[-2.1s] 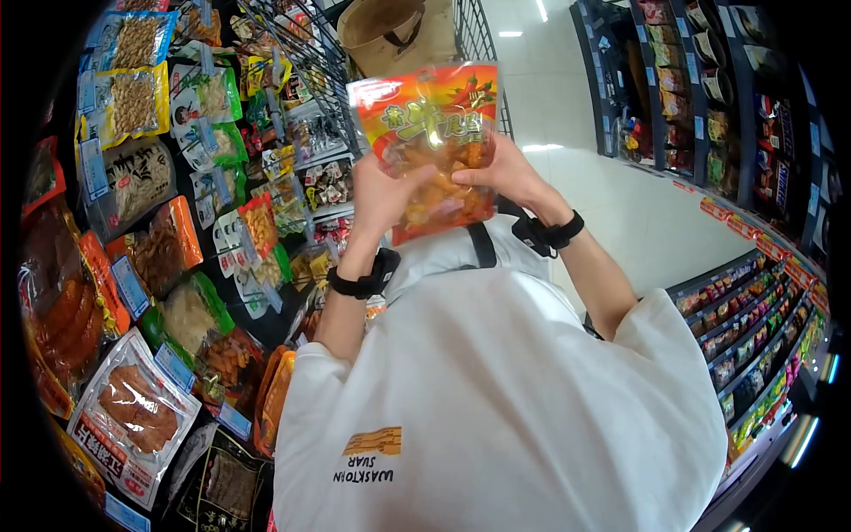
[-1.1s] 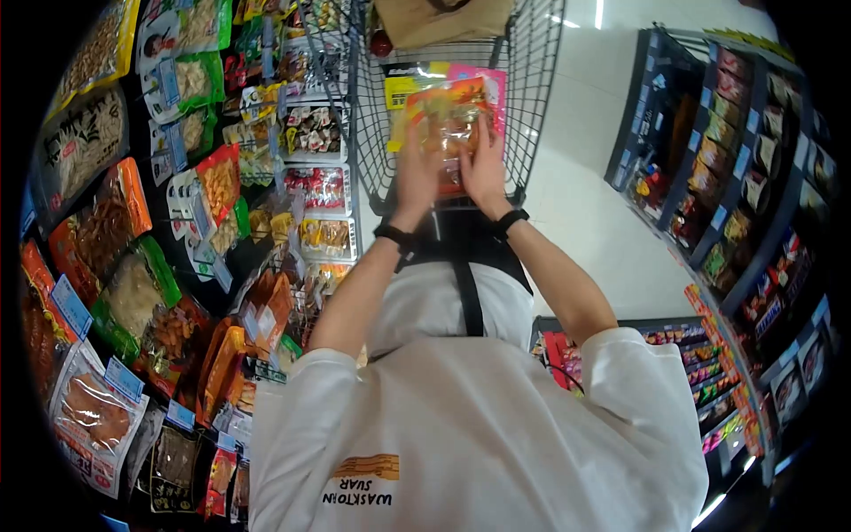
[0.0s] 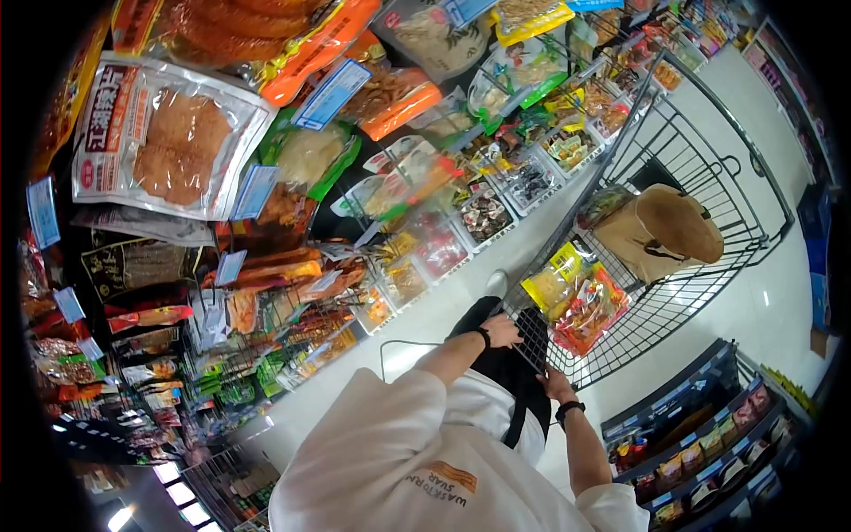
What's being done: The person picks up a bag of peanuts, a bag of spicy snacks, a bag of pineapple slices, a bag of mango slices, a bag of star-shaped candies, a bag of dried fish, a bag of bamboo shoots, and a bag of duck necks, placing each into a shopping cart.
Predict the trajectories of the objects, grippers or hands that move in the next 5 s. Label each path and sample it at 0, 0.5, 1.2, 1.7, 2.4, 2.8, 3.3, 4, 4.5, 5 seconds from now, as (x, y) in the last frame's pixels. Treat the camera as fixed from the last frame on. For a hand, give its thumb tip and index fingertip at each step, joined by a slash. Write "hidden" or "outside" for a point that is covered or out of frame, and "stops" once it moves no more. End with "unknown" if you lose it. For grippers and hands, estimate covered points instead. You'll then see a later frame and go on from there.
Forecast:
wire shopping cart: (645, 246) (656, 238) (651, 259) (600, 332) (439, 441) (439, 441) (632, 267) (641, 255) (651, 244) (656, 242)
left hand: (510, 347)/(519, 341) (528, 322)/(530, 321) (472, 345)/(477, 341) (428, 349)/(432, 343) (416, 375)/(420, 371) (417, 374)/(422, 370) (436, 369)/(440, 356) (515, 328)/(520, 327) (509, 315)/(520, 307) (395, 296)/(409, 286)
right hand: (537, 375)/(545, 362) (554, 364)/(560, 350) (558, 376)/(563, 376) (486, 382)/(490, 366) outside (432, 428)/(417, 409) (560, 378)/(568, 378) (554, 389)/(557, 377) (570, 372)/(573, 369) (547, 324)/(544, 332)

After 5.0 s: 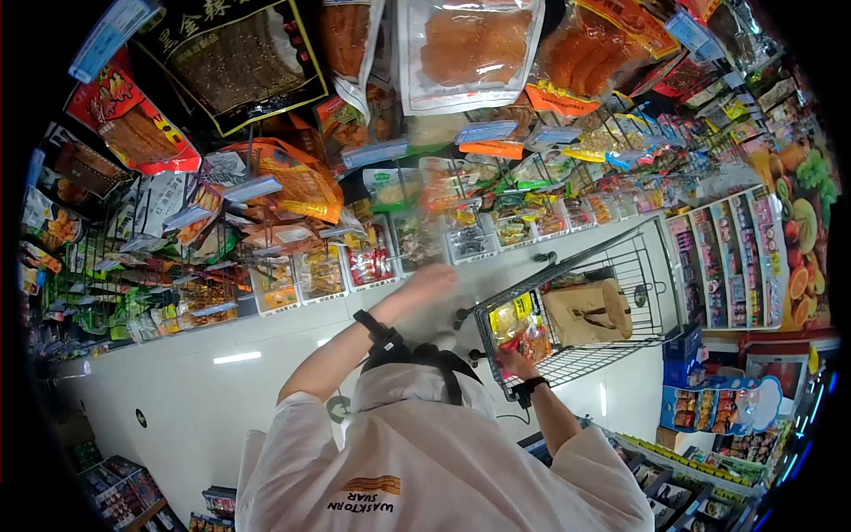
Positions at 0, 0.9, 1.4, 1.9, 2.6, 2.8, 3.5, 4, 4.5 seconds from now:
green bag of bamboo shoots: (432, 132) (429, 141) (429, 163) (458, 189) (462, 232) (458, 250) (474, 367) (535, 395) (575, 385)
left hand: (451, 277)/(457, 275) (414, 155)/(395, 135) (439, 150)/(427, 137) (456, 193)/(454, 177) (460, 223)/(462, 221) (447, 239)/(451, 242) (463, 362)/(464, 366) (549, 394)/(549, 394) (590, 383)/(592, 376)
right hand: (502, 347)/(496, 353) (465, 141)/(479, 123) (459, 148)/(466, 125) (482, 181)/(484, 159) (492, 220)/(492, 203) (487, 241)/(488, 225) (499, 369)/(500, 351) (569, 404)/(565, 387) (607, 396)/(608, 385)

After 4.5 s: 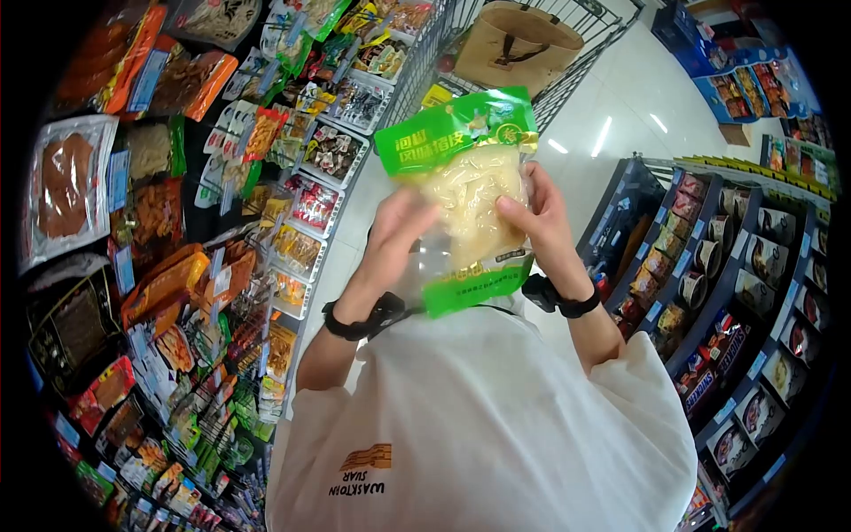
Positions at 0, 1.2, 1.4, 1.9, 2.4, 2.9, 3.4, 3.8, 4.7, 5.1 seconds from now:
green bag of bamboo shoots: (465, 202) (431, 137) (446, 130) (452, 114) (440, 113) (428, 113) stops
orange and clear bag of braised meat: (190, 82) (190, 82) (190, 82) (190, 82) (190, 82) (190, 82) (190, 82) (190, 82) (183, 107) (192, 126)
left hand: (436, 210)/(449, 188) (425, 126)/(424, 121) (441, 123)/(440, 116) (447, 116)/(446, 105) (445, 138)/(444, 132) (421, 135)/(422, 139) (294, 162)/(300, 153) (203, 171)/(201, 161) (173, 126)/(174, 126) (182, 145)/(178, 135)
right hand: (499, 200)/(503, 173) (445, 141)/(458, 131) (461, 134)/(473, 124) (466, 118)/(477, 109) (448, 148)/(446, 137) (481, 159)/(482, 159) (404, 157)/(406, 152) (261, 134)/(260, 120) (186, 95)/(185, 80) (201, 108)/(206, 90)

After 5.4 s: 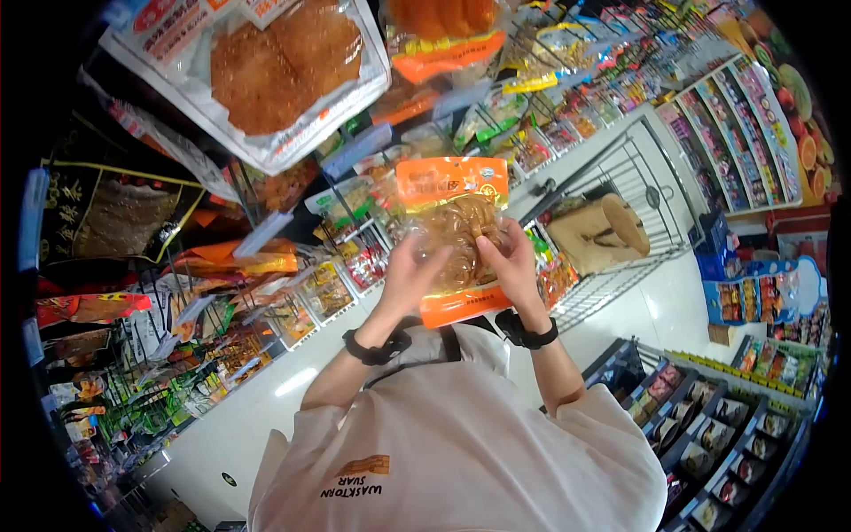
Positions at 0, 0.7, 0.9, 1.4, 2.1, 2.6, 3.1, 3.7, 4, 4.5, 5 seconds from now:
orange and clear bag of braised meat: (457, 241) (498, 346) (540, 352) (624, 381) (605, 352) (637, 302) (676, 286) (653, 284) (649, 286) (639, 307) (653, 299)
left hand: (448, 251)/(442, 229) (490, 358)/(494, 333) (522, 376)/(527, 344) (609, 396)/(614, 378) (596, 366)/(602, 343) (632, 325)/(629, 305) (670, 313)/(677, 295) (636, 303)/(630, 290) (638, 300)/(634, 287) (637, 313)/(633, 301) (637, 308)/(637, 271)
right hand: (481, 241)/(487, 226) (517, 354)/(517, 338) (553, 360)/(554, 348) (628, 392)/(631, 380) (611, 372)/(614, 356) (641, 327)/(645, 308) (680, 296)/(667, 284) (652, 302)/(647, 286) (651, 304)/(647, 297) (648, 315)/(646, 306) (659, 306)/(654, 299)

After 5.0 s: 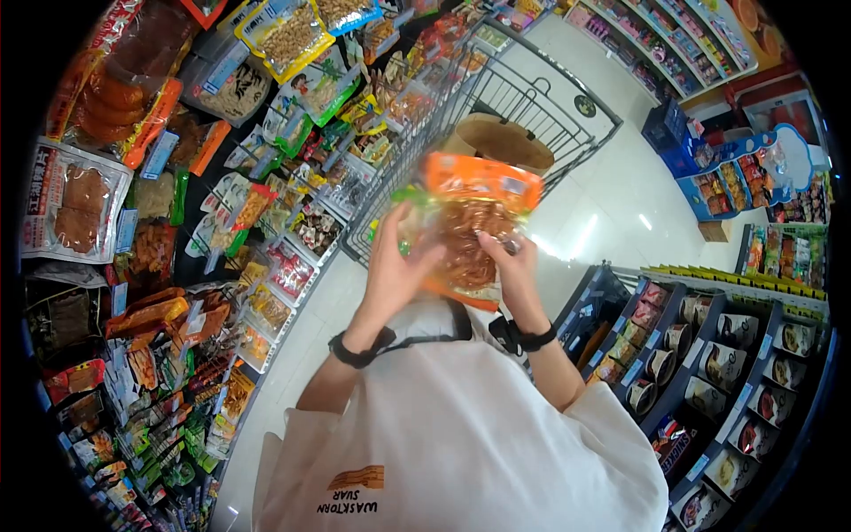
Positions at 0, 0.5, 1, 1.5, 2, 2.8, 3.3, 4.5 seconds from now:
orange and clear bag of braised meat: (472, 229) (426, 210) (478, 233) (444, 254) (442, 233) (431, 249) stops
left hand: (437, 251)/(409, 203) (416, 219)/(425, 198) (487, 264)/(491, 220) (435, 243)/(436, 239) (424, 229)/(428, 220) (397, 303)/(394, 290) (486, 268)/(483, 269) (438, 351)/(442, 335)
right hand: (483, 235)/(481, 227) (549, 269)/(565, 226) (492, 221)/(502, 174) (443, 253)/(453, 225) (422, 252)/(428, 234) (462, 227)/(452, 223) (487, 205)/(474, 202) (368, 270)/(362, 265)

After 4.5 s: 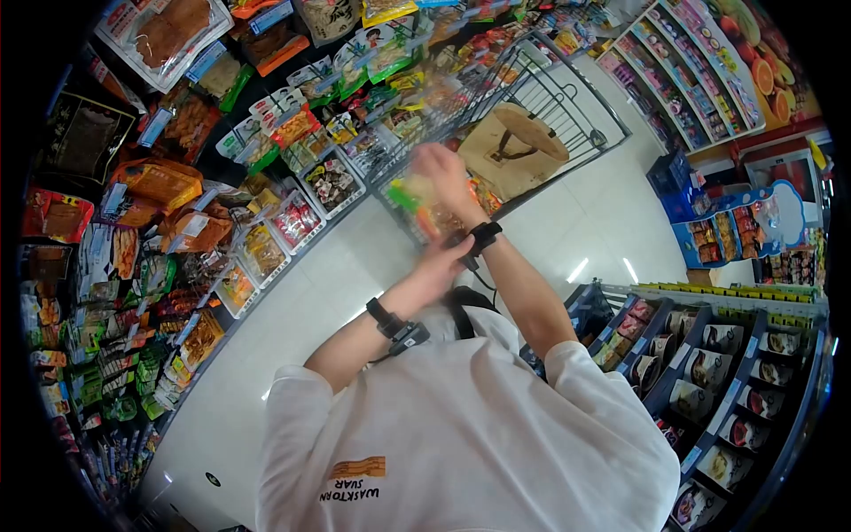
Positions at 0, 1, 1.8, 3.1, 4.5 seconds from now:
left hand: (470, 239)/(472, 233) (510, 213)/(513, 212) (491, 191)/(472, 165) (477, 151)/(478, 147) (415, 222)/(417, 214)
right hand: (424, 152)/(415, 154) (506, 103)/(493, 97) (482, 134)/(473, 136) (406, 271)/(391, 237) (464, 249)/(464, 234)

